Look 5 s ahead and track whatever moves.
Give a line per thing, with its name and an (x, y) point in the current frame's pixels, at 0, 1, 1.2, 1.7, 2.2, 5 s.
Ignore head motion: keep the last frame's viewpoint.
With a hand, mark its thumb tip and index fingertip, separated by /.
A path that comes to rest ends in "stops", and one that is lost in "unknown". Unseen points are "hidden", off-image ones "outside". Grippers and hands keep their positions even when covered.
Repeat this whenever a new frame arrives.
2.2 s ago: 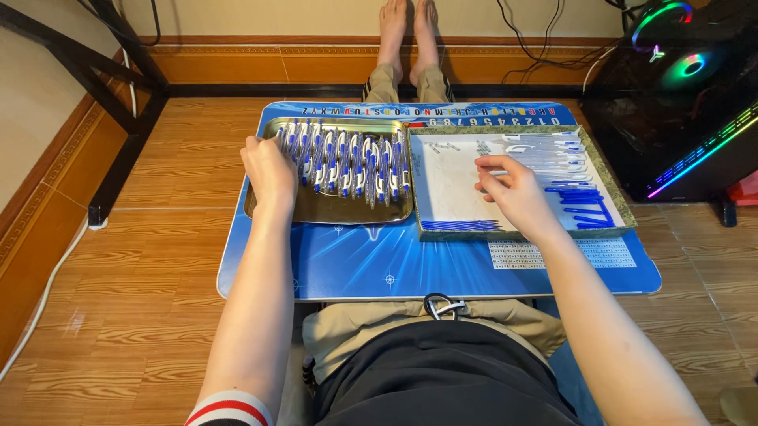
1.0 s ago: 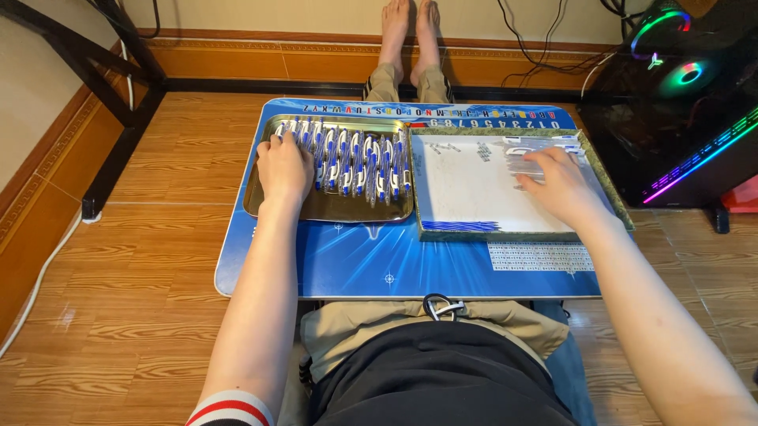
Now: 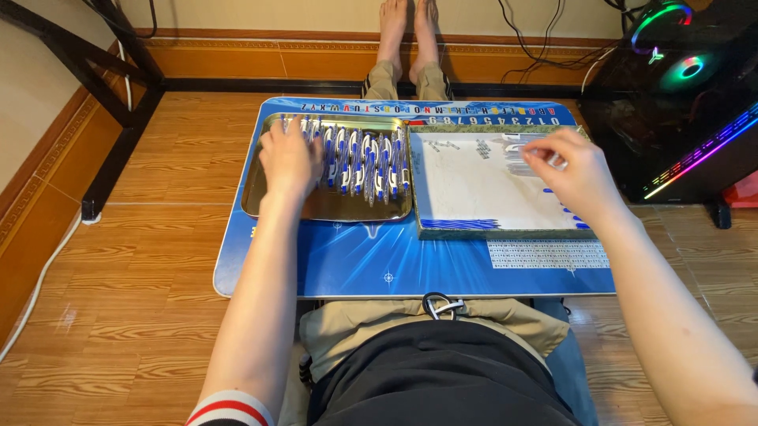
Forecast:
clear pen barrel with white clip: hidden (385, 177) (370, 155) hidden hidden hidden
left hand: (319, 141)/(298, 119) (367, 132)/(392, 167) (381, 139)/(398, 172) (393, 152)/(406, 163) (409, 155)/(418, 165) (381, 122)/(382, 138)
right hand: (526, 160)/(527, 153) (423, 187)/(417, 172) (420, 186)/(418, 177) (439, 172)/(437, 153) (443, 225)/(445, 218) (540, 7)/(515, 13)

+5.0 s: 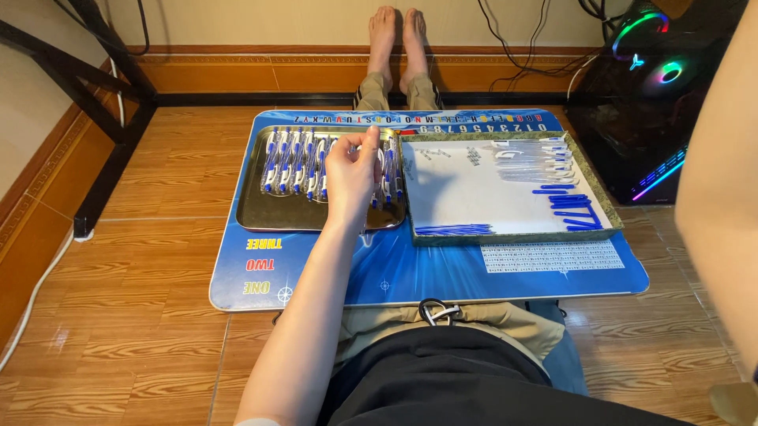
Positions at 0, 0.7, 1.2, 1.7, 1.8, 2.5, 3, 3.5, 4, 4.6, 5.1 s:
thin blue ink refill: hidden hidden hidden (461, 178) (456, 180) (471, 136) (474, 134) (447, 153) hidden hidden hidden
left hand: (375, 130)/(376, 146) (378, 131)/(394, 130) (414, 164)/(418, 162) (430, 176)/(433, 173) (427, 174)/(431, 172) (436, 181)/(438, 180) (438, 175)/(440, 173) (433, 168)/(431, 163) (422, 159)/(420, 160) (419, 159)/(414, 147) (429, 175)/(428, 169)
right hand: (522, 19)/(499, 24) (441, 231)/(441, 228) (455, 192)/(449, 193) (460, 178)/(447, 177) (457, 180)/(444, 177) (495, 110)/(500, 94) (501, 108)/(505, 96) (466, 147)/(464, 131) (555, 235)/(550, 227) (563, 219)/(553, 204) (547, 207)/(547, 200)

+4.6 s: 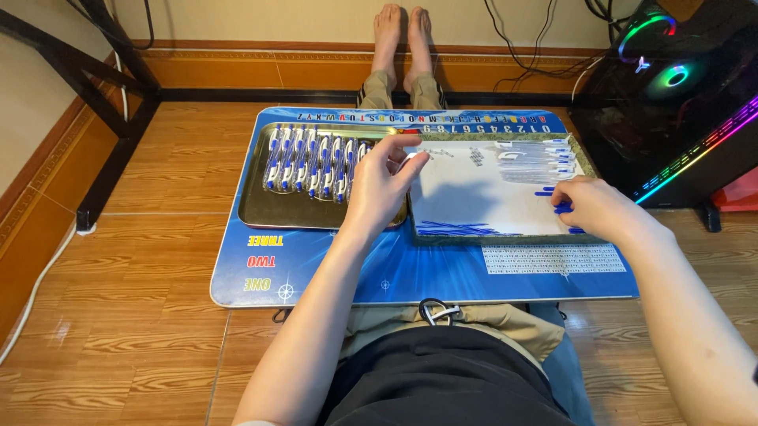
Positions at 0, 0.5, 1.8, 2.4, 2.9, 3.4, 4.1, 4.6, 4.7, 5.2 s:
clear pen barrel with white clip: hidden hidden (411, 210) (434, 201) (434, 201) (431, 200) (434, 203) stops
blue plastic pen plunger: hidden hidden (492, 170) (493, 170) (474, 179) (479, 179) (477, 184) (474, 178) (473, 180) (479, 182)
left hand: (425, 157)/(420, 144) (435, 173)/(434, 166) (467, 189)/(474, 178) (467, 191)/(477, 176) (467, 192)/(472, 175) (462, 190)/(465, 177) (465, 193)/(471, 184) (461, 191)/(469, 181) (463, 191)/(467, 181) (467, 196)/(471, 188)
right hand: (568, 220)/(558, 205) (553, 208)/(553, 201) (507, 159)/(509, 159) (513, 159)/(512, 163) (500, 169)/(500, 169) (504, 168)/(504, 169) (492, 171)/(496, 173) (489, 170)/(485, 173) (485, 176)/(484, 173) (497, 175)/(493, 169)

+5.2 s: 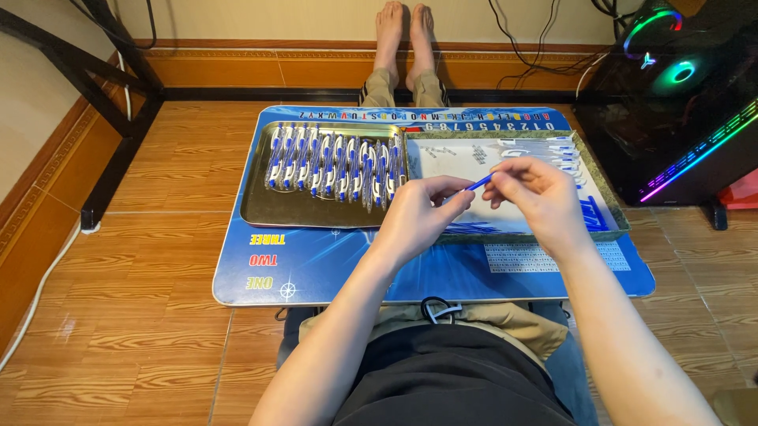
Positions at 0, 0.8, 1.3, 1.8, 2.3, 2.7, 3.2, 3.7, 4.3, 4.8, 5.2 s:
clear pen barrel with white clip: (438, 201) hidden hidden hidden (409, 185) (447, 173) (452, 181) (445, 169) (470, 147) (450, 152) (456, 158)
thin blue ink refill: hidden hidden hidden hidden (411, 195) (453, 179) (459, 185) (449, 173) (484, 151) hidden hidden
blue plastic pen plunger: (480, 182) (471, 186) (477, 179) (460, 171) (441, 162) (428, 157) (430, 168) (436, 157) (441, 140) (456, 139) (467, 138)
left hand: (467, 197)/(471, 188) (462, 197)/(468, 190) (464, 187)/(475, 183) (443, 167)/(454, 156) (403, 139)/(408, 129) (407, 142)/(418, 130) (399, 151)/(407, 152) (429, 146)/(442, 138) (423, 133)/(435, 127) (467, 148)/(461, 135) (466, 162)/(466, 146)
right hand: (498, 175)/(494, 169) (485, 183)/(481, 179) (488, 176)/(484, 172) (496, 181)/(483, 162) (463, 199)/(450, 197) (459, 187)/(443, 187) (471, 190)/(452, 199) (458, 176)/(447, 202) (542, 158)/(509, 144) (440, 194)/(445, 184) (445, 200)/(448, 195)

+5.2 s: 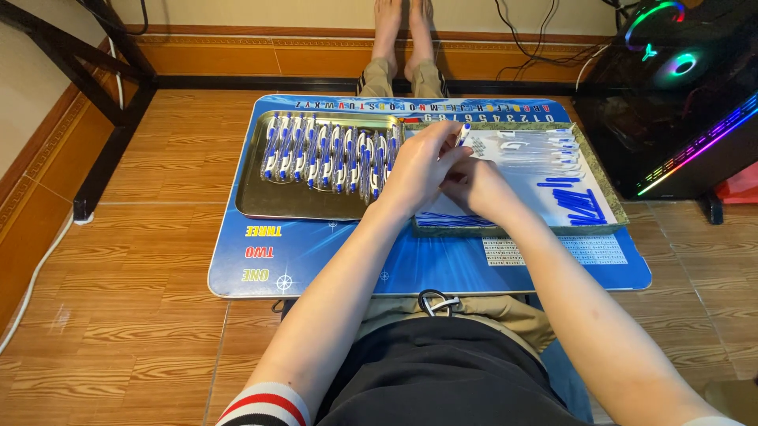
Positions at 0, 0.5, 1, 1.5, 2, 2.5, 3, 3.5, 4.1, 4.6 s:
clear pen barrel with white clip: (456, 147) (445, 145) (418, 139) (429, 135) (446, 133) (462, 139) (446, 143) (431, 148) (439, 150) (473, 147)
thin blue ink refill: hidden hidden (424, 147) (438, 142) hidden hidden hidden hidden hidden hidden
blue plastic pen plunger: (467, 127) (449, 113) (400, 115) (402, 117) (422, 121) (446, 125) hidden hidden (462, 131) (488, 137)
left hand: (466, 150)/(466, 134) (458, 132)/(453, 116) (386, 92)/(391, 89) (387, 92)/(388, 98) (443, 113)/(431, 121) (466, 120)/(448, 127) (476, 124)/(458, 127) (433, 122)/(436, 114) (469, 144)/(460, 137) (479, 151)/(487, 153)
right hand: (444, 189)/(446, 184) (443, 183)/(444, 180) (458, 209)/(456, 196) (473, 179)/(456, 156) (457, 140)/(441, 131) (451, 137)/(455, 149) (446, 143)/(450, 168) (450, 167)/(456, 184) (477, 133)/(465, 132) (502, 121)/(480, 127)

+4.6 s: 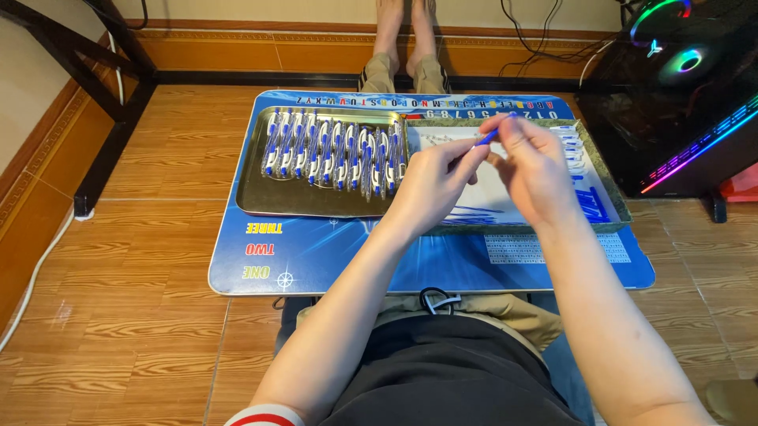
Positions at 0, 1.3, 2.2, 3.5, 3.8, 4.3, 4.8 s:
clear pen barrel with white clip: (476, 146) (547, 58) (505, 117) (538, 117) (497, 131) (453, 141) (466, 161)
thin blue ink refill: hidden (479, 125) (466, 128) (479, 139) (467, 122) (429, 107) (451, 104)
blue plastic pen plunger: (491, 135) hidden hidden (532, 150) (507, 156) (473, 165) hidden
left hand: (482, 149)/(490, 151) (453, 150)/(465, 149) (455, 148)/(460, 147) (464, 164)/(464, 163) (452, 153)/(458, 155) (425, 154)/(458, 124) (453, 167)/(466, 127)
right hand: (506, 118)/(483, 125) (567, 38)/(554, 32) (482, 104)/(475, 106) (542, 92)/(510, 103) (497, 109)/(471, 127) (457, 131)/(449, 137) (445, 143)/(442, 149)

